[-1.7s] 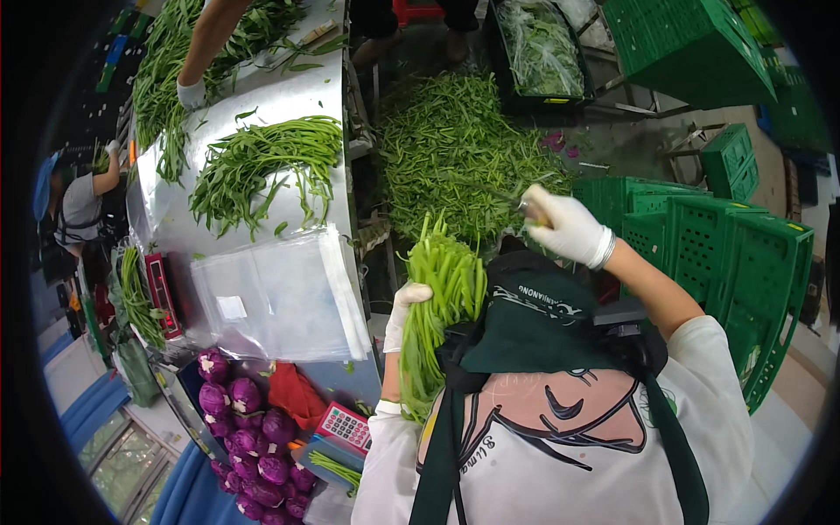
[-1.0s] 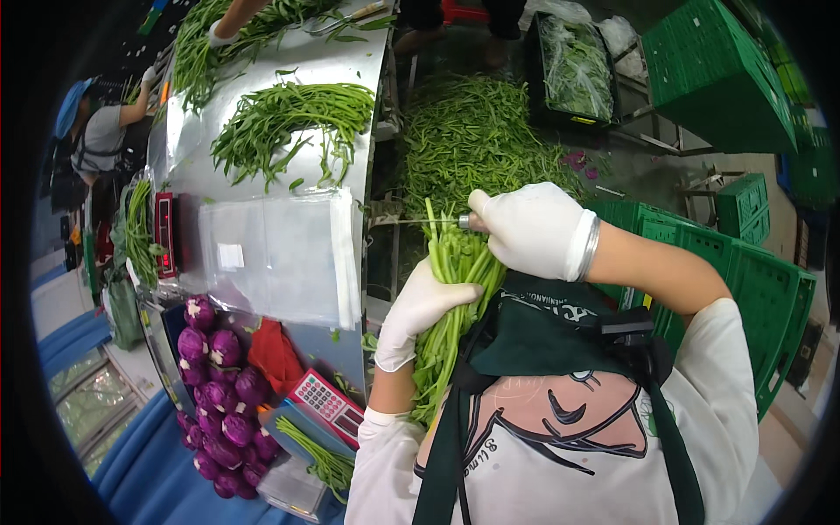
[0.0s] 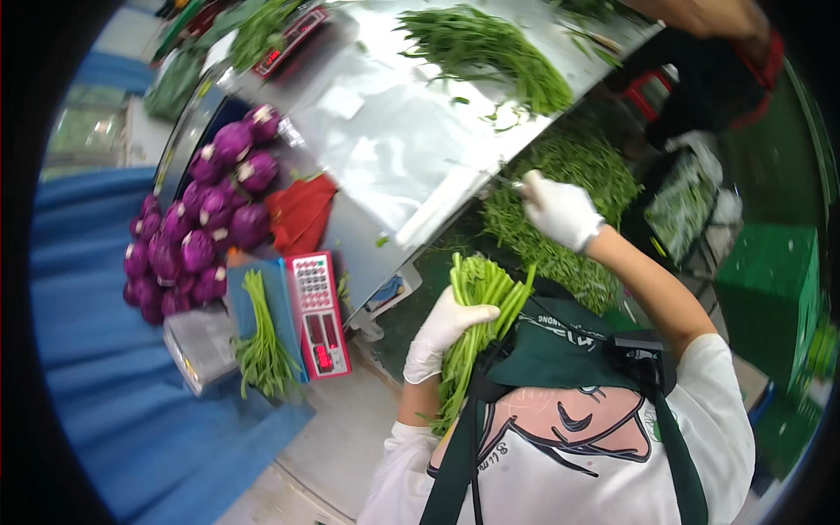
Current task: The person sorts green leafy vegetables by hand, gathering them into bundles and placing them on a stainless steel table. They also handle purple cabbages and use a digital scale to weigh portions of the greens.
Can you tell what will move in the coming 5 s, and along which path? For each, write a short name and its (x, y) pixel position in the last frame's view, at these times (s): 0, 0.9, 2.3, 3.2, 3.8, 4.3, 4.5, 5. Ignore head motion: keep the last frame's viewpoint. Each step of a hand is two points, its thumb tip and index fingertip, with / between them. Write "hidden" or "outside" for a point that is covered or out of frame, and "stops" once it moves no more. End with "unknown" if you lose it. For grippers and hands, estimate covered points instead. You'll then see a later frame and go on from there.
curved knife with wooden handle: (505, 181) (328, 222) stops
large bunch of trimmed water spinach: (475, 328) (416, 314) (436, 96) (438, 110) (433, 103) (421, 111) (412, 119) (424, 114)
leafy handful of water spinach: hidden hidden hidden hidden hidden (464, 97) (486, 71) (611, 156)
single water spinach stalk: hidden hidden (450, 253) (426, 231) hidden hidden hidden hidden
left hand: (497, 310)/(495, 280) (416, 268)/(426, 244) (460, 161)/(495, 143) (370, 207)/(361, 194) (451, 144)/(450, 153) (425, 147)/(440, 141) (429, 157)/(438, 154) (470, 171)/(442, 154)
right hand: (530, 199)/(533, 190) (429, 291)/(419, 271) (496, 197)/(512, 175) (452, 244)/(449, 235) (458, 136)/(486, 123) (447, 132)/(452, 122) (505, 91)/(493, 96) (617, 200)/(603, 191)

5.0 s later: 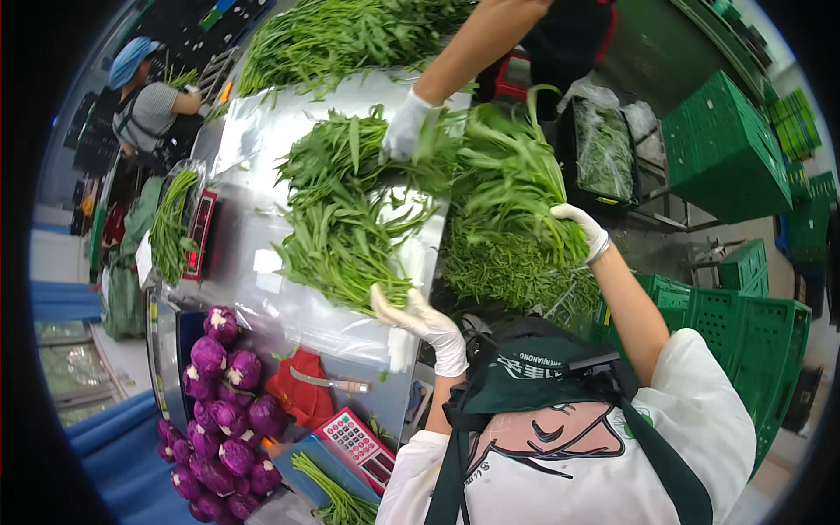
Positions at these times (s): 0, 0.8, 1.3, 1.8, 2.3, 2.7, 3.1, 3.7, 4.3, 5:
leafy handful of water spinach: (518, 184) (561, 195) (631, 169) (627, 157) (670, 172) (689, 147) (649, 148) (663, 163) (666, 188) (691, 174)
left hand: (413, 286)/(382, 285) (606, 240)/(599, 233) (581, 253)/(539, 207) (595, 250)/(602, 219) (569, 240)/(568, 224) (537, 226)/(538, 235) (607, 205)/(597, 182) (606, 222)/(599, 219) (588, 223)/(613, 220) (516, 239)/(510, 266)
right hand: (547, 218)/(530, 219) (620, 237)/(616, 187) (626, 201)/(621, 167) (627, 144)/(613, 121) (707, 106)/(689, 88) (726, 120)/(708, 105) (652, 148)/(638, 120) (675, 148)/(664, 129) (701, 135)/(685, 131) (730, 151)/(712, 144)

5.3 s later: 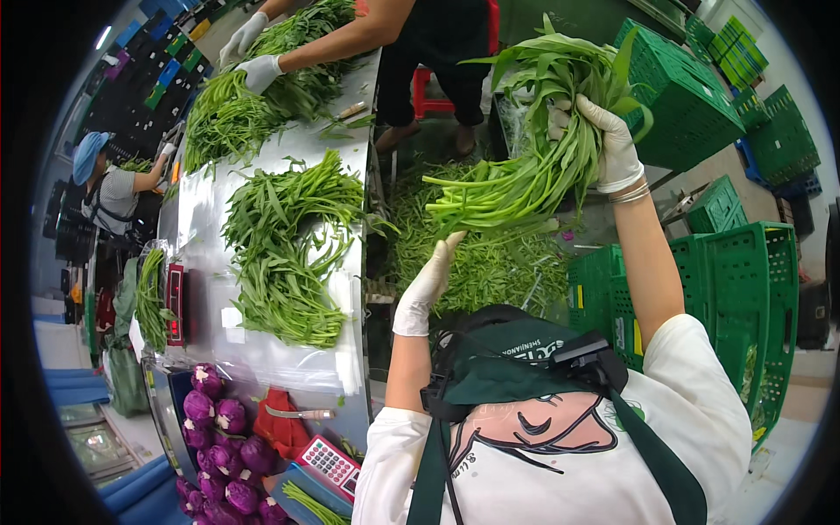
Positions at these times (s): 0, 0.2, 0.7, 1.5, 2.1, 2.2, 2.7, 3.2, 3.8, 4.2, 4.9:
leafy handful of water spinach: (551, 142) (539, 153) (572, 146) (546, 154) (552, 158) (539, 155) (534, 158) (576, 163) (554, 170) (585, 170) (537, 169)
left hand: (456, 247)/(455, 238) (481, 234)/(481, 221) (450, 245)/(460, 237) (486, 221)/(481, 221) (507, 236)/(492, 226) (502, 227)/(491, 224) (503, 234)/(491, 228) (462, 253)/(453, 252) (490, 209)/(498, 210) (446, 261)/(438, 254) (421, 260)/(468, 237)
right hand: (577, 96)/(559, 104) (564, 102)/(550, 109) (614, 100)/(596, 108) (564, 163)/(547, 125) (570, 162)/(555, 128) (551, 159)/(541, 127) (546, 132)/(537, 122) (608, 112)/(591, 110) (585, 120)/(563, 124) (633, 95)/(612, 96) (568, 91)/(548, 98)

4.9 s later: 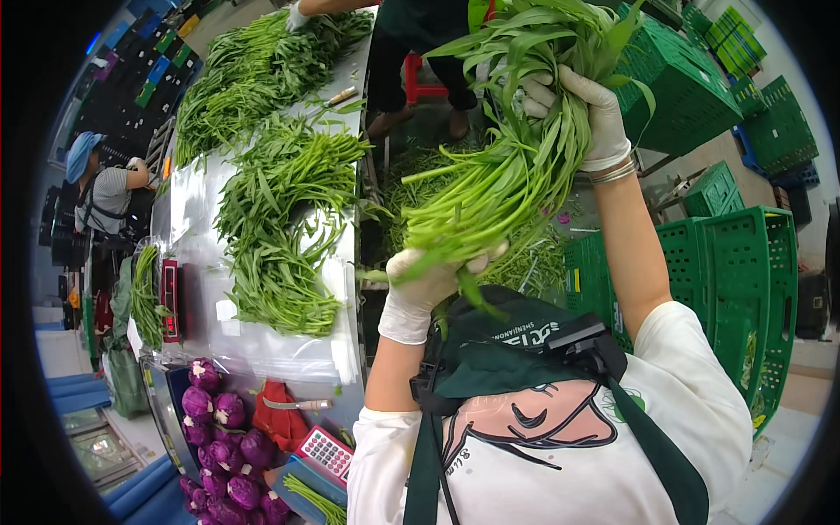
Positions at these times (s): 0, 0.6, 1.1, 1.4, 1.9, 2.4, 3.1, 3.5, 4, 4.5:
leafy handful of water spinach: (535, 144) (550, 119) (536, 126) (527, 130) (528, 143) (530, 153) (556, 129) (570, 139) (536, 144) (560, 150)
left hand: (416, 239)/(464, 216) (364, 244)/(363, 250) (429, 214)/(431, 217) (456, 217)/(446, 230) (453, 246)/(452, 214) (475, 248)/(475, 226) (409, 270)/(419, 282) (426, 240)/(424, 223) (454, 220)/(444, 223) (412, 242)/(406, 218)
right hand: (566, 66)/(546, 72) (579, 65)/(560, 63) (560, 71)/(539, 80) (545, 87)/(531, 77) (563, 78)/(538, 73) (555, 85)/(535, 89) (582, 83)/(565, 76) (608, 94)/(589, 92) (550, 113)/(538, 104) (596, 100)/(576, 98)

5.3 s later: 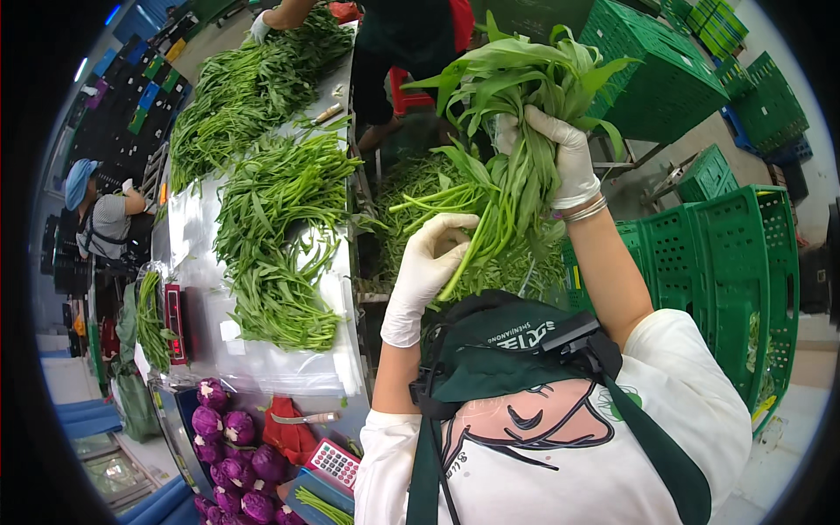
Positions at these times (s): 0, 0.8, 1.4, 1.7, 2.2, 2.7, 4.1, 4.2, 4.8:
leafy handful of water spinach: (518, 151) (512, 163) (513, 158) (509, 153) (508, 156) (552, 148) (536, 152) (535, 152) (560, 143)
left hand: (473, 251)/(475, 223) (475, 245)/(477, 227) (421, 230)/(443, 218) (432, 213)/(441, 200) (427, 218)/(437, 223) (404, 249)/(396, 246) (447, 248)/(463, 214) (449, 247)/(467, 212) (396, 253)/(399, 264)
right hand: (528, 109)/(507, 109) (522, 114)/(504, 116) (528, 107)/(509, 111) (525, 110)/(505, 112) (522, 119)/(515, 109) (587, 98)/(567, 101) (565, 100)/(544, 102) (566, 100)/(545, 101) (594, 95)/(577, 93)

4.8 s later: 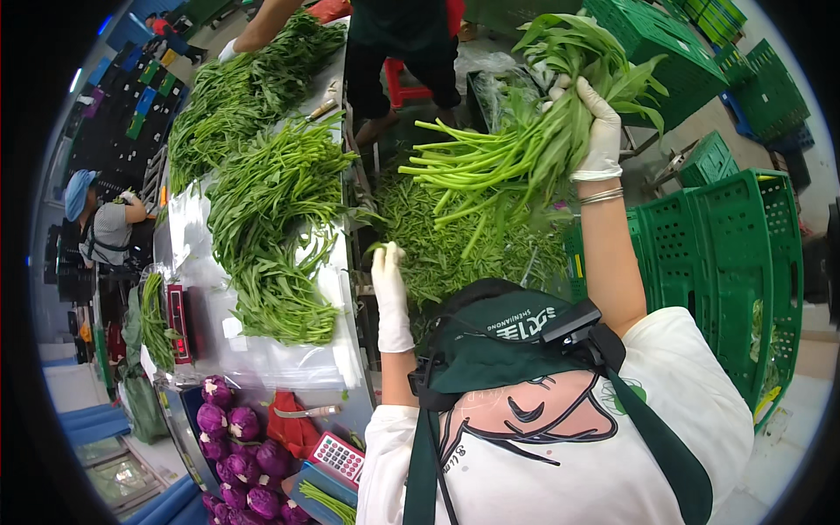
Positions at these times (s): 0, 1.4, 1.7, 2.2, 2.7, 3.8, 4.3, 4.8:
leafy handful of water spinach: (551, 129) (527, 131) (508, 139) (551, 126) (572, 108) (552, 133) (542, 130) (567, 130)
left hand: (391, 244)/(394, 255) (434, 229)/(420, 231) (441, 208)/(433, 212) (426, 258)/(413, 242) (445, 277)/(440, 280) (428, 210)/(446, 198) (467, 226)/(465, 217) (387, 249)/(364, 235)
right hand: (584, 79)/(567, 78) (556, 80)/(541, 78) (526, 95)/(518, 83) (592, 76)/(574, 74) (615, 66)/(600, 60) (595, 80)/(576, 76) (580, 83)/(560, 80) (623, 79)/(594, 76)

